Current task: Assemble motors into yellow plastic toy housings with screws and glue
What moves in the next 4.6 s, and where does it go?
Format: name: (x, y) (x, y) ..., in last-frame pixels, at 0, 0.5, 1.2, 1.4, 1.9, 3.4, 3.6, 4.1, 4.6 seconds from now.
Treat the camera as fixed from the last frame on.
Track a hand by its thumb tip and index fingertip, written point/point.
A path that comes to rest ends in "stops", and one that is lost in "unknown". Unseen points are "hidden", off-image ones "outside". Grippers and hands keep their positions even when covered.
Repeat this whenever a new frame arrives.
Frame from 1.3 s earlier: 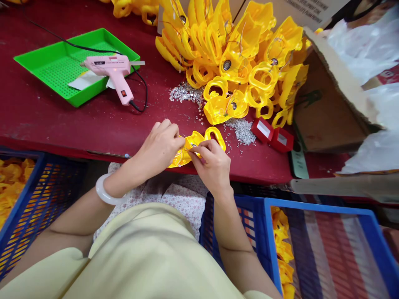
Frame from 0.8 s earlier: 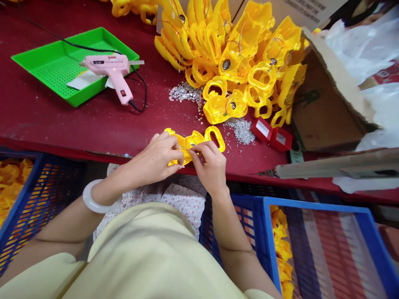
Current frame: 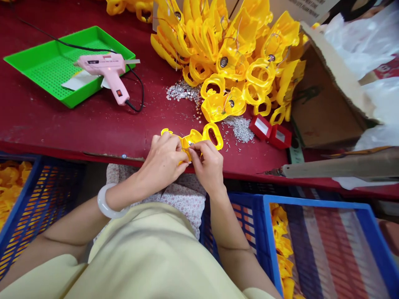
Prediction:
left hand: (186, 159)/(182, 162) (183, 148)/(178, 155) (184, 146)/(179, 153) (185, 146)/(180, 152) (176, 144)/(174, 147) (186, 147)/(182, 153) (183, 146)/(180, 152) stops
right hand: (192, 149)/(189, 152) (191, 149)/(189, 152) (193, 148)/(188, 148) (191, 148)/(188, 148) (192, 147)/(187, 145) stops

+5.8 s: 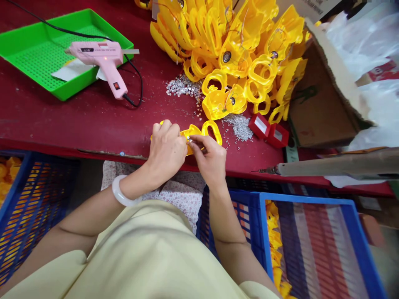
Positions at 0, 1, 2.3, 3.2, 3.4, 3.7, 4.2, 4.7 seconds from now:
yellow plastic toy housing: (189, 136) (188, 139) (165, 146) (144, 142) (142, 140) (118, 143) (37, 137) (21, 131)
pink hot glue gun: (105, 58) (105, 58) (105, 58) (105, 58) (105, 58) (105, 58) (104, 66) (114, 78)
left hand: (185, 142)/(180, 147) (180, 141)/(182, 137) (160, 172)/(158, 172) (169, 138)/(166, 135) (169, 136)/(170, 136) (144, 135)/(147, 138) (69, 119)/(75, 120) (51, 109)/(58, 111)
right hand: (192, 143)/(188, 140) (191, 140)/(189, 138) (196, 163)/(188, 157) (183, 130)/(180, 132) (184, 131)/(182, 132) (171, 112)/(171, 112) (94, 79)/(99, 84) (100, 89)/(108, 99)

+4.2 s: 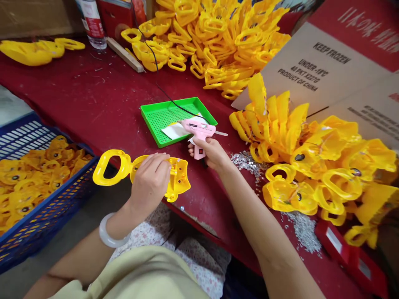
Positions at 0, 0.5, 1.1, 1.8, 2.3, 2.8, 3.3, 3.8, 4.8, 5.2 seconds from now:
yellow plastic toy housing: (145, 171) (137, 162) (136, 162) (136, 163) (135, 163) (135, 162) (134, 161) (146, 173) (161, 180) (163, 181)
pink hot glue gun: (200, 132) (217, 154) (208, 169) (213, 173) (219, 174) (215, 172) (223, 178) (202, 139) stops
left hand: (169, 167)/(171, 168) (162, 155)/(163, 156) (162, 154)/(164, 156) (161, 153)/(163, 155) (161, 153)/(164, 154) (160, 154)/(164, 154) (160, 153)/(164, 153) (171, 168)/(175, 166) (201, 185)/(195, 185) (198, 183)/(196, 187)
right hand: (191, 139)/(191, 142) (211, 164)/(205, 164) (202, 177)/(200, 187) (199, 183)/(200, 193) (206, 187)/(211, 201) (200, 183)/(203, 194) (205, 193)/(209, 206) (194, 144)/(196, 148) (211, 190)/(209, 187) (210, 191)/(208, 190)

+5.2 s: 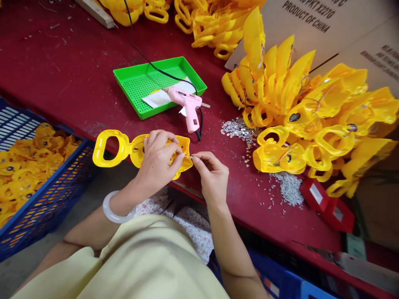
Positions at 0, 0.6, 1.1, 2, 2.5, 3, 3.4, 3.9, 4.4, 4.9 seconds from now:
yellow plastic toy housing: (143, 152) (150, 145) (146, 142) (146, 133) (147, 134) (148, 133) (146, 143) (149, 153) (110, 112) (39, 53)
left hand: (181, 151)/(180, 156) (179, 150)/(178, 156) (179, 150)/(179, 154) (179, 161)/(185, 156) (178, 163)/(185, 154) (184, 167)/(186, 156) (175, 163)/(178, 152) (141, 166)/(136, 128) (101, 129)/(89, 102) (91, 71)/(70, 43)
right hand: (194, 158)/(193, 158) (191, 156)/(191, 157) (190, 154)/(192, 153) (188, 153)/(191, 147) (188, 153)/(192, 148) (188, 153)/(192, 148) (198, 153)/(199, 148) (208, 168)/(209, 162) (206, 170)/(205, 165) (201, 164)/(199, 160)

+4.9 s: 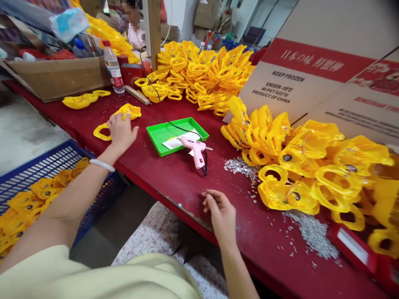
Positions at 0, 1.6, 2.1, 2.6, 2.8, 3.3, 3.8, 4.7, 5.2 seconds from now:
yellow plastic toy housing: (118, 121) hidden hidden (168, 140) stops
yellow plastic toy housing: (291, 196) (291, 196) (292, 192) (284, 215) (245, 214) (227, 217) (228, 213) (226, 213) (231, 214)
small round motor with wires: (297, 196) hidden (297, 195) (287, 209) (241, 209) (226, 217) (226, 215) (227, 214) (236, 214)
right hand: (208, 191)/(207, 190) (314, 184)/(315, 185) (292, 199)/(287, 207) (281, 233)/(277, 243) (243, 235)/(239, 246) (242, 231)/(241, 224) (242, 217)/(239, 216) (227, 211)/(226, 209) (240, 226)/(236, 223)

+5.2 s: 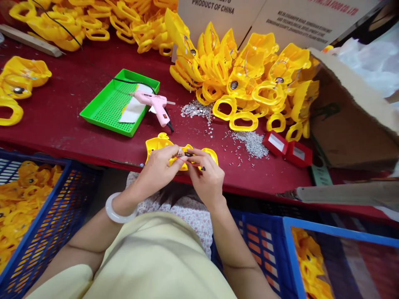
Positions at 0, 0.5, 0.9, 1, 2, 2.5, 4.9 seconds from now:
yellow plastic toy housing: (180, 156) (178, 156) (177, 156) (177, 156) (177, 156) (178, 158) (210, 157)
small round motor with wires: (188, 154) (186, 156) (185, 157) (182, 159) (181, 159) (182, 160) (206, 158)
left hand: (184, 157)/(180, 163) (179, 157)/(178, 161) (173, 162)/(174, 165) (172, 166)/(174, 167) (172, 167)/(177, 167) (171, 167)/(177, 167) (211, 164)/(212, 146)
right hand: (191, 162)/(187, 162) (189, 159)/(188, 154) (189, 158)/(187, 157) (186, 158)/(184, 158) (183, 160)/(182, 162) (184, 162)/(187, 152) outside

